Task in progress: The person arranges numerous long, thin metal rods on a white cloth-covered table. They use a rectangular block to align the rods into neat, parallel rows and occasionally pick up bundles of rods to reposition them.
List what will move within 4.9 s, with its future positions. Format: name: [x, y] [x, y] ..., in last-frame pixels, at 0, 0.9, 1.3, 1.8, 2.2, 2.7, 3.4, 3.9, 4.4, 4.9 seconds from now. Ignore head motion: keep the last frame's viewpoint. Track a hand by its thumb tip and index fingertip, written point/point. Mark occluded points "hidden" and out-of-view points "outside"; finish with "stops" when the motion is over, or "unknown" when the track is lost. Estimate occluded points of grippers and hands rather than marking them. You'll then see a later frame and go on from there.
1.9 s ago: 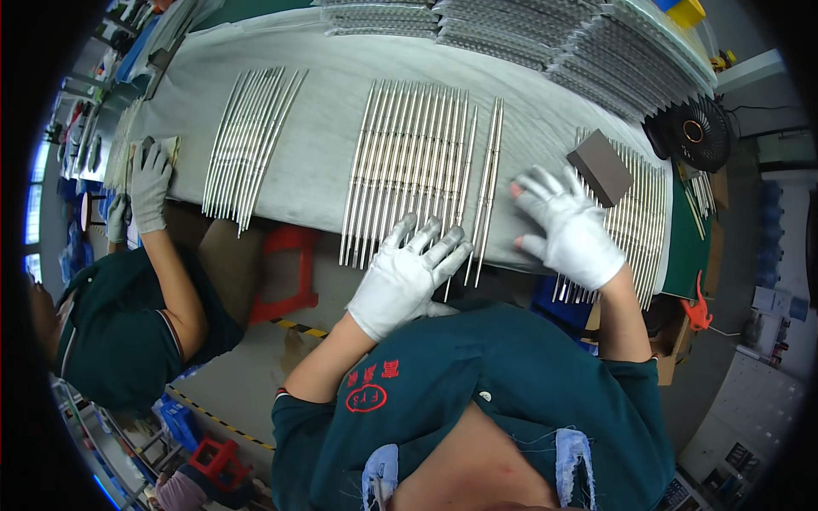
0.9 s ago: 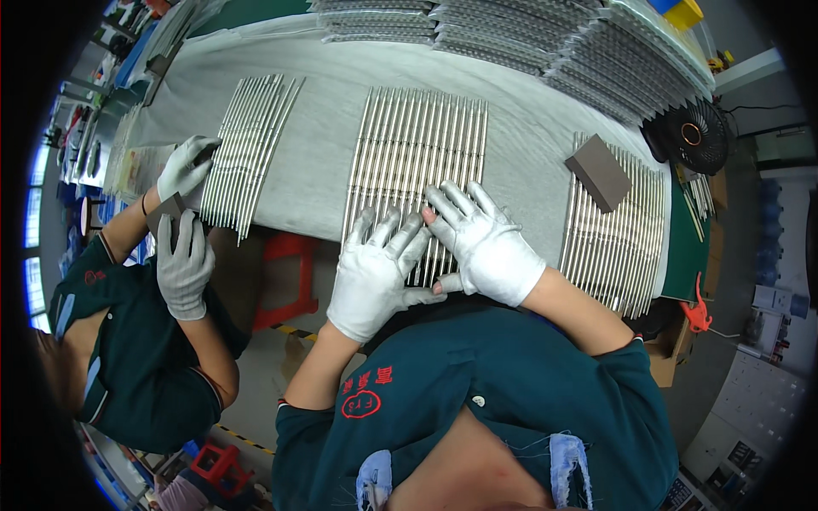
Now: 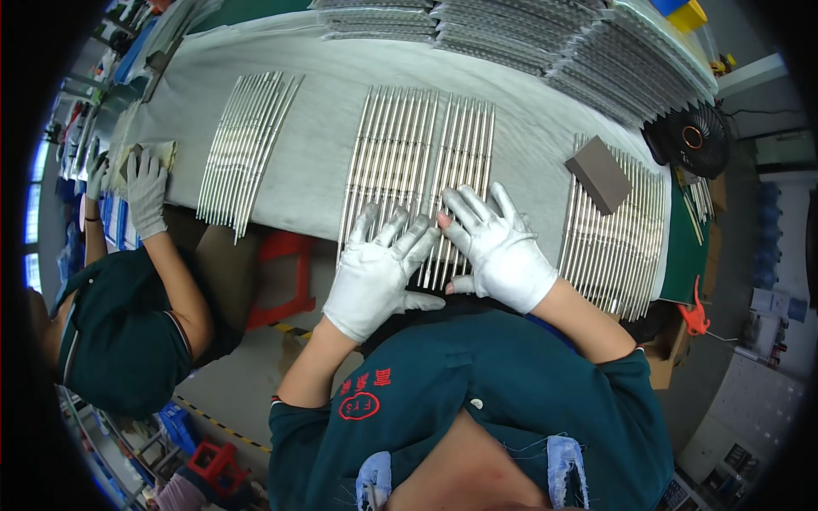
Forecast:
gray-brown rectangular block: [599, 174] [599, 174] [599, 174] [599, 174] [599, 174] [599, 174] [599, 174] [599, 174] [592, 160] [480, 162]
row of thin metal rods: [419, 175] [395, 164] [476, 190] [463, 189] [461, 192] [459, 189] [457, 200] stops
left hand: [434, 305]/[435, 226] [442, 286]/[424, 200] [414, 255]/[378, 179] [422, 246]/[387, 169] [436, 252]/[404, 176] [429, 271]/[402, 189] [434, 306]/[428, 228] [427, 301]/[423, 223] [400, 268]/[410, 232] [417, 292]/[415, 243]
right hand: [451, 289]/[445, 215] [494, 281]/[514, 210] [499, 265]/[522, 202] [498, 263]/[520, 201] [499, 261]/[520, 201] [499, 260]/[520, 196] [497, 259]/[519, 195] [512, 254]/[534, 187] [595, 195]/[609, 149] [503, 204]/[485, 155]

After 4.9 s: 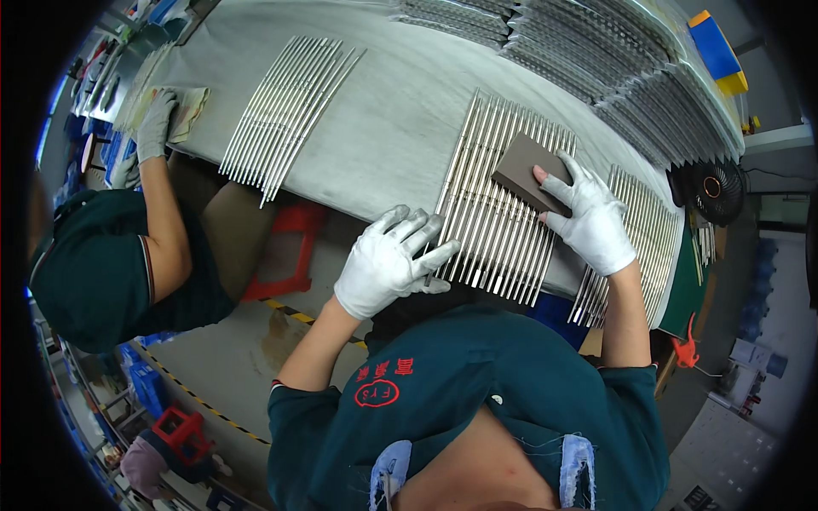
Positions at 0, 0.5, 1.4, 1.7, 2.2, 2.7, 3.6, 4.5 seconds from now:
gray-brown rectangular block: [533, 174] [487, 157] [462, 166] [537, 183] [511, 174] [454, 161] [445, 163] [490, 139]
single thin metal rod: [452, 179] hidden hidden [452, 186] [446, 191] [443, 211] [445, 212] [451, 196]
left hand: [445, 287]/[457, 238] [448, 291]/[459, 243] [451, 290]/[462, 242] [448, 287]/[462, 238] [419, 268]/[448, 235] [428, 270]/[454, 237] stops
right hand: [541, 217]/[534, 168] [507, 194]/[480, 162] [498, 210]/[471, 177] [550, 228]/[540, 182] [527, 218]/[511, 176] [489, 200]/[462, 170] [480, 203]/[454, 173] [507, 185]/[507, 126]

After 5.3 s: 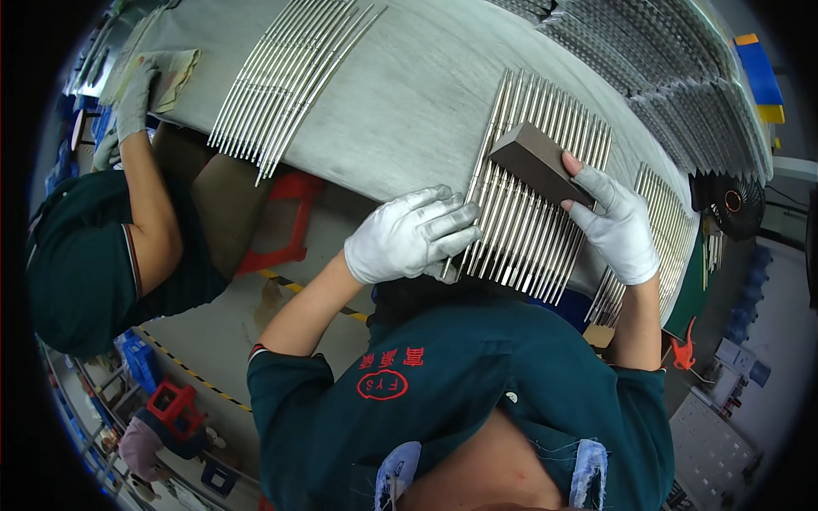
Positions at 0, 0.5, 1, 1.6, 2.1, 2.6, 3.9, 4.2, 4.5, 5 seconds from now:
gray-brown rectangular block: [539, 165] [509, 171] [489, 145] [510, 169] [496, 165] [497, 154] [518, 170] [519, 170] [510, 175] [586, 136]
single thin metal rod: [478, 172] [472, 192] [475, 182] [471, 189] [473, 190] [476, 182] [474, 186] [474, 187] [470, 191] [478, 168]
right hand: [562, 210]/[557, 158] [538, 204]/[517, 158] [534, 183]/[514, 140] [544, 205]/[521, 160] [530, 204]/[503, 155] [540, 198]/[517, 150] [554, 202]/[527, 159] [561, 201]/[536, 163] [547, 207]/[520, 165] [593, 182]/[613, 128]

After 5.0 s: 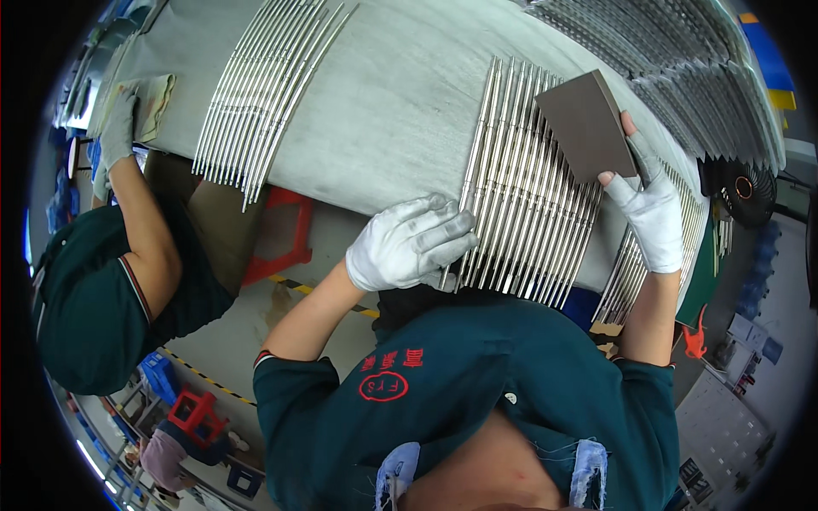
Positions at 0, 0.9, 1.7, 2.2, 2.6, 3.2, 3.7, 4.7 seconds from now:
gray-brown rectangular block: [587, 126] [584, 135] [584, 135] [584, 135] [584, 135] [584, 135] [576, 129] [680, 190]
single thin metal rod: [472, 169] [460, 172] [777, 281] [726, 208] hidden hidden hidden hidden
left hand: [458, 277]/[473, 238] [446, 292]/[461, 246] [507, 319]/[535, 267] [446, 268]/[455, 225] [451, 262]/[457, 214] [473, 218]/[464, 160] [462, 290]/[450, 196] [463, 281]/[456, 192]
right hand: [597, 177]/[615, 116] [598, 181]/[620, 129] [757, 278]/[754, 264] [730, 211]/[731, 205] [727, 209]/[726, 191] [772, 263]/[779, 247] [577, 176]/[599, 123] [657, 205]/[683, 176]

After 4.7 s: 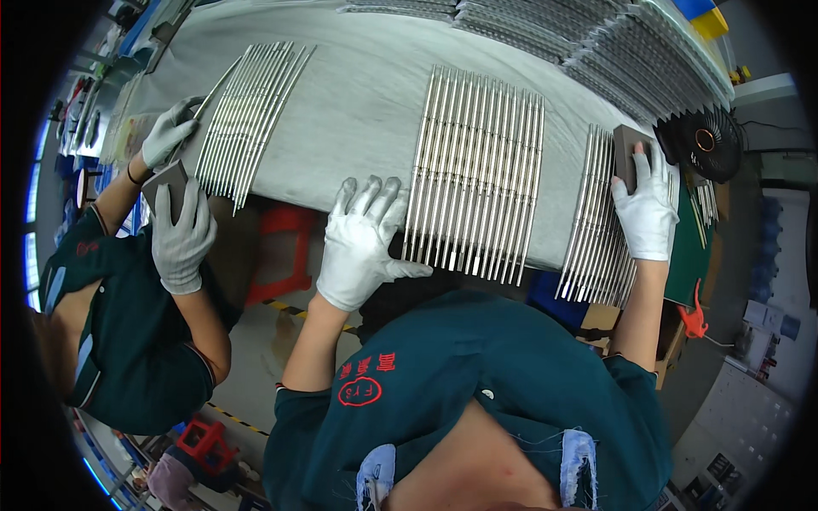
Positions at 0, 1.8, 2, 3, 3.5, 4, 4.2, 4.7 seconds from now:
gray-brown rectangular block: [630, 156] [640, 174] stops
row of thin metal rods: [476, 172] [456, 159] [458, 160] [455, 177] [520, 200] stops
small bundle of metal rods: hidden hidden hidden hidden [431, 143] [454, 159] [446, 158] [431, 147]
left hand: [424, 271]/[404, 188] [463, 281]/[480, 224] [465, 280]/[481, 223] [456, 276]/[469, 212] [449, 273]/[459, 208] unknown
right hand: [615, 179]/[636, 145] [515, 157]/[509, 108] [506, 151]/[502, 98] [435, 143]/[424, 90] [474, 143]/[466, 89] [431, 114]/[421, 69] [423, 113]/[413, 68] [410, 88]/[402, 53]

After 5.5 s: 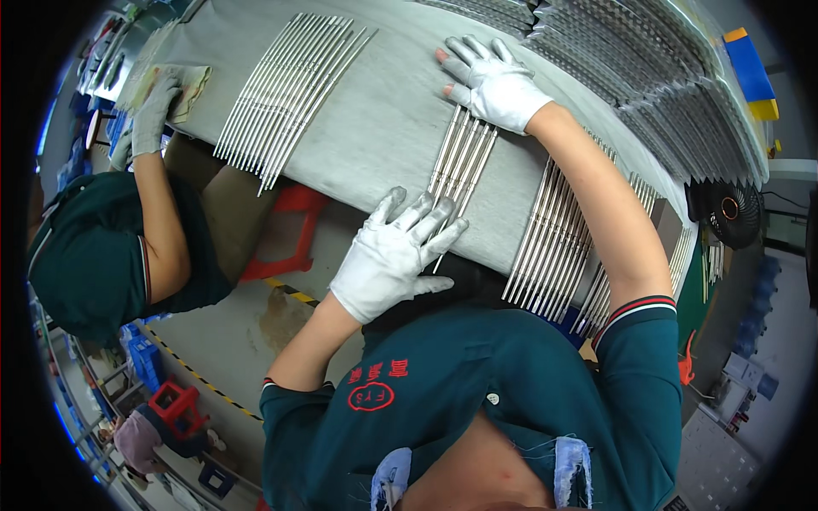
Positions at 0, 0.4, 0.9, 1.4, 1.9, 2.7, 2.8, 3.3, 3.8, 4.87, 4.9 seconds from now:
row of thin metal rods: [556, 233] [556, 233] [556, 233] [567, 219] [528, 197] [522, 196] [524, 198] [542, 205] [512, 195] [519, 198] [520, 198]
small bundle of metal rods: [461, 160] [484, 169] [443, 155] [421, 160] stops
left hand: [451, 283]/[462, 219] [478, 301]/[504, 244] [427, 278]/[438, 209] [520, 321]/[562, 268] [490, 310]/[525, 249] [479, 312]/[513, 263] [482, 313]/[516, 264] [494, 322]/[536, 287] [478, 318]/[514, 273] [487, 322]/[529, 287] [487, 321]/[529, 286]
right hand: [444, 91]/[441, 53] [483, 106]/[479, 65] [508, 101]/[507, 51] [541, 124]/[541, 81] [492, 108]/[489, 66] [483, 100]/[482, 59] [486, 100]/[485, 60] [516, 111]/[515, 70] [489, 101]/[486, 59] [509, 112]/[505, 71] [508, 111]/[505, 71]

